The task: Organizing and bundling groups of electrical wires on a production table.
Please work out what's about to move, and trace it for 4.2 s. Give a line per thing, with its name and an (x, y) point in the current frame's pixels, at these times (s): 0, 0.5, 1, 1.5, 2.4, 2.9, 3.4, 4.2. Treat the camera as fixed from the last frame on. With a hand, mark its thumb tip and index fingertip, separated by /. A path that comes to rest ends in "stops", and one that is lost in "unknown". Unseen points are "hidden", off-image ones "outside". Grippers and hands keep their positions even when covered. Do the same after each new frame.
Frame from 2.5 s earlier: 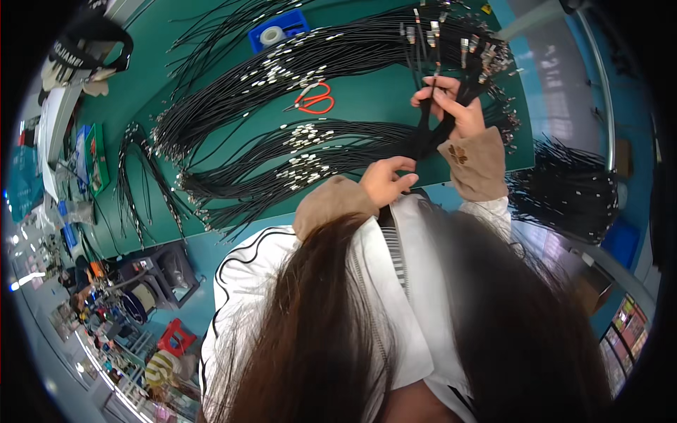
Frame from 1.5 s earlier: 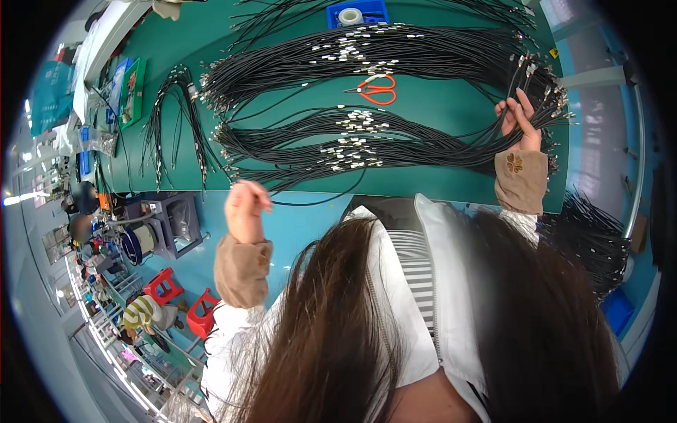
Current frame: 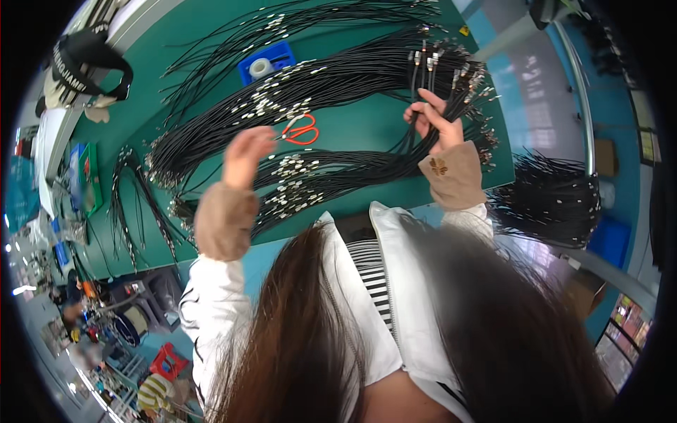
bunch of black wires with metal terminals: (413, 157) (413, 167) (400, 187) (402, 192) (393, 188) stops
left hand: (262, 137)/(268, 130) (420, 152)/(416, 129) (399, 122)/(401, 122) (408, 124)/(409, 124) (403, 133)/(398, 129) (399, 127)/(397, 127) (389, 119)/(388, 124) (396, 128)/(384, 118)
right hand: (428, 105)/(420, 93) (420, 132)/(407, 117) (410, 155)/(396, 149) (412, 160)/(399, 152) (413, 142)/(413, 147) (409, 139)/(409, 144) (427, 135)/(420, 142) (410, 148)/(404, 154)

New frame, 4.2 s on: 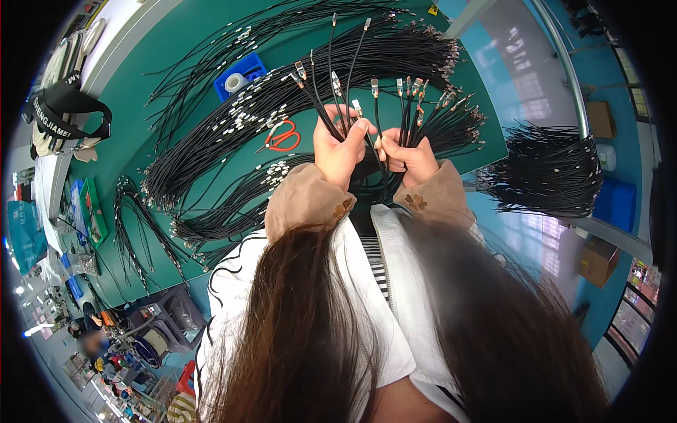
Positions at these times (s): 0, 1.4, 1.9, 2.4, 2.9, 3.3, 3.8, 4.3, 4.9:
bunch of black wires with metal terminals: (374, 178) (360, 173) (362, 175) (365, 177) (365, 175) (368, 179) (363, 172) (363, 172) (357, 175)
left hand: (365, 121)/(352, 113) (294, 111)/(288, 105) (319, 112)/(314, 103) (343, 115)/(339, 107) (364, 124)/(353, 115) (372, 155)/(368, 151) (336, 161)/(333, 161) (333, 131)/(334, 133) (337, 121)/(348, 115)
right hand: (384, 139)/(378, 145) (430, 115)/(423, 115) (382, 140)/(386, 133) (361, 145)/(366, 136) (368, 139)/(372, 138) (377, 129)/(381, 117) (396, 122)/(397, 103) (387, 122)/(385, 111) (372, 121)/(365, 126)

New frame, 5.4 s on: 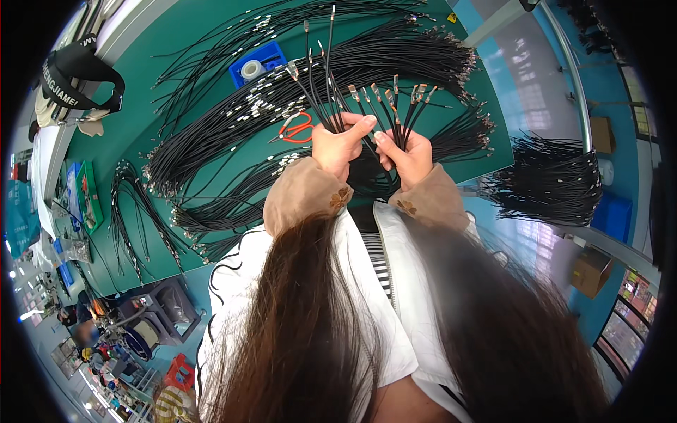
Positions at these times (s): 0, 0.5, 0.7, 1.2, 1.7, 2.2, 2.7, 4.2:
right hand: (379, 136)/(379, 140) (382, 137)/(378, 144) (382, 137)/(379, 143) (381, 136)/(378, 142) (382, 134)/(380, 145) (385, 136)/(382, 146) (388, 133)/(380, 138) (388, 132)/(389, 130)

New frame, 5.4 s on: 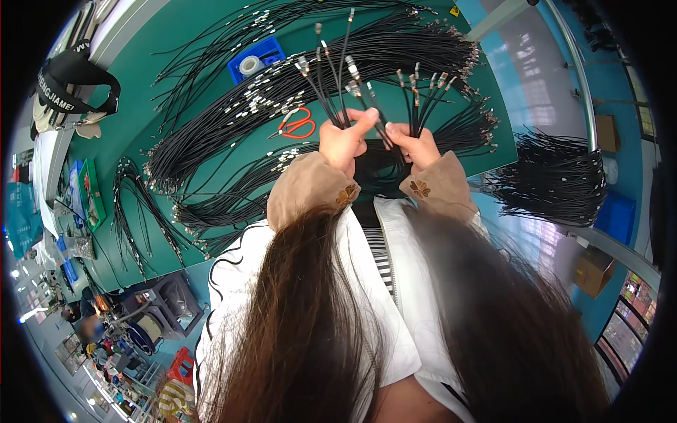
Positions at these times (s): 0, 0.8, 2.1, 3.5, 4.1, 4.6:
left hand: (368, 110)/(368, 121) (352, 104)/(371, 116) (377, 115)/(371, 118) (378, 116)/(371, 119) (374, 114)/(369, 118) (372, 115)/(369, 118)
right hand: (389, 127)/(382, 136) (392, 121)/(385, 131) (382, 139)/(382, 139) (383, 136)/(384, 135) (391, 132)/(388, 134) (378, 141)/(378, 138)

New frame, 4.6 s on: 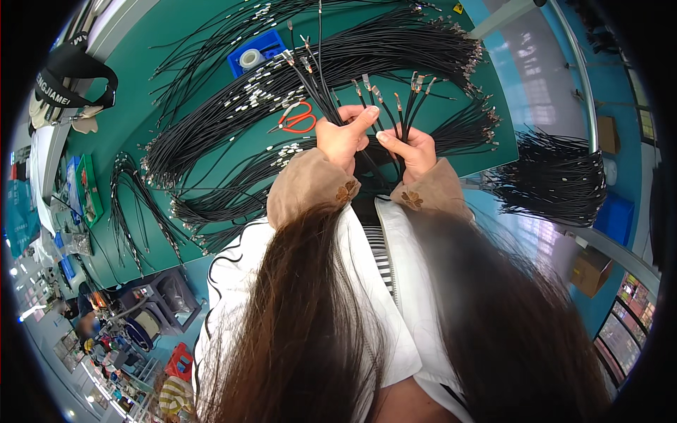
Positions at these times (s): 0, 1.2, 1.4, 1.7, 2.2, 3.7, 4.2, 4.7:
right hand: (381, 137)/(380, 134) (396, 123)/(394, 126) stops

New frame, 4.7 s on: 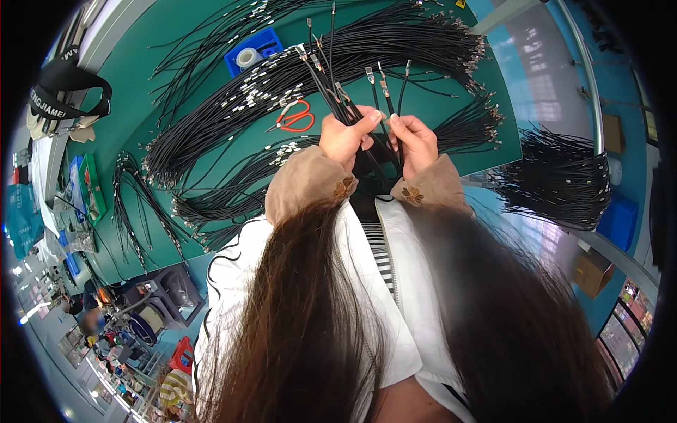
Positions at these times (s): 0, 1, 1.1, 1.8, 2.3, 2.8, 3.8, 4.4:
left hand: (377, 115)/(375, 115) (377, 116)/(376, 117) (377, 116)/(376, 117) (374, 110)/(372, 114) (374, 113)/(373, 113) (376, 114)/(372, 113) (355, 104)/(375, 108) (352, 102)/(367, 103)
right hand: (393, 118)/(390, 124) (394, 121)/(385, 125) (393, 121)/(385, 125) (385, 130)/(385, 131) (380, 137)/(386, 139) (380, 134)/(385, 138) (395, 121)/(392, 117) (401, 118)/(387, 116)

